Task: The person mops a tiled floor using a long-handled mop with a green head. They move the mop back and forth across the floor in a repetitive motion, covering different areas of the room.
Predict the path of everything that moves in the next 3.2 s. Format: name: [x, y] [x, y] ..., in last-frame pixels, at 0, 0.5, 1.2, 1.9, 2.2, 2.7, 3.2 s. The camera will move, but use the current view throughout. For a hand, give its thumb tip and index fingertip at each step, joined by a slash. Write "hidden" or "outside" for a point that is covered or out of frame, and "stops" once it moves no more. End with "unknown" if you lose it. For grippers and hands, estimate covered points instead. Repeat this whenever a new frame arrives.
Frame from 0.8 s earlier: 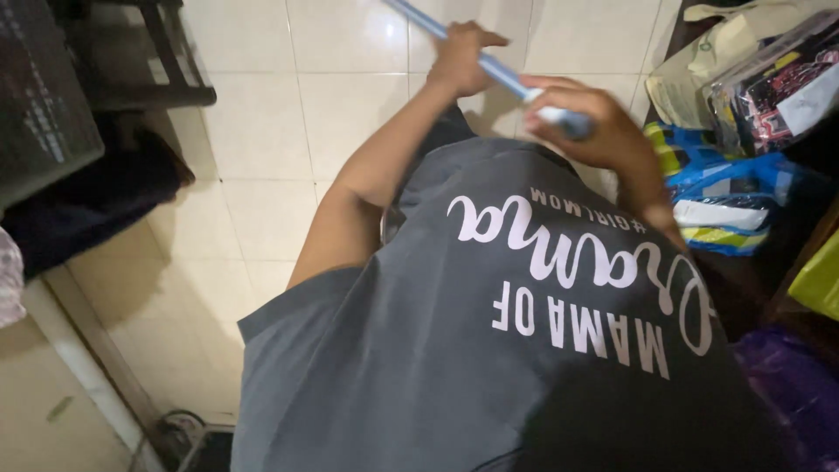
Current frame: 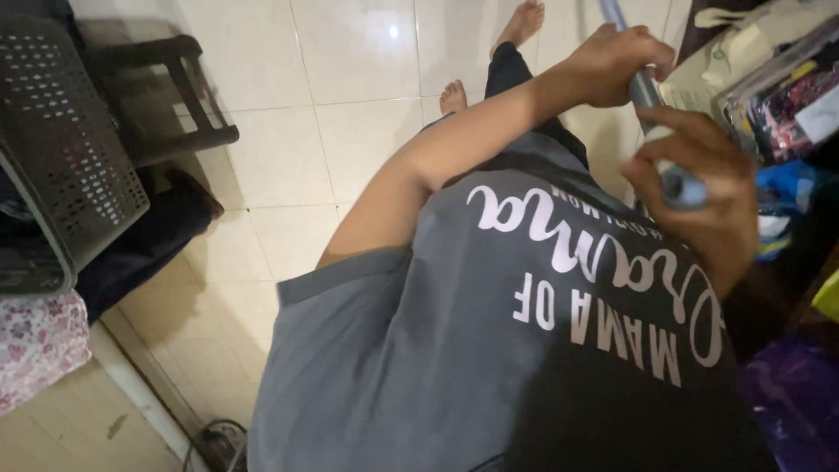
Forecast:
blue-handled mop with green head: [621, 29] outside outside outside outside outside outside
left hand: [640, 82]/[654, 81] outside outside outside outside outside outside
right hand: [600, 150]/[612, 152] outside outside outside outside outside outside

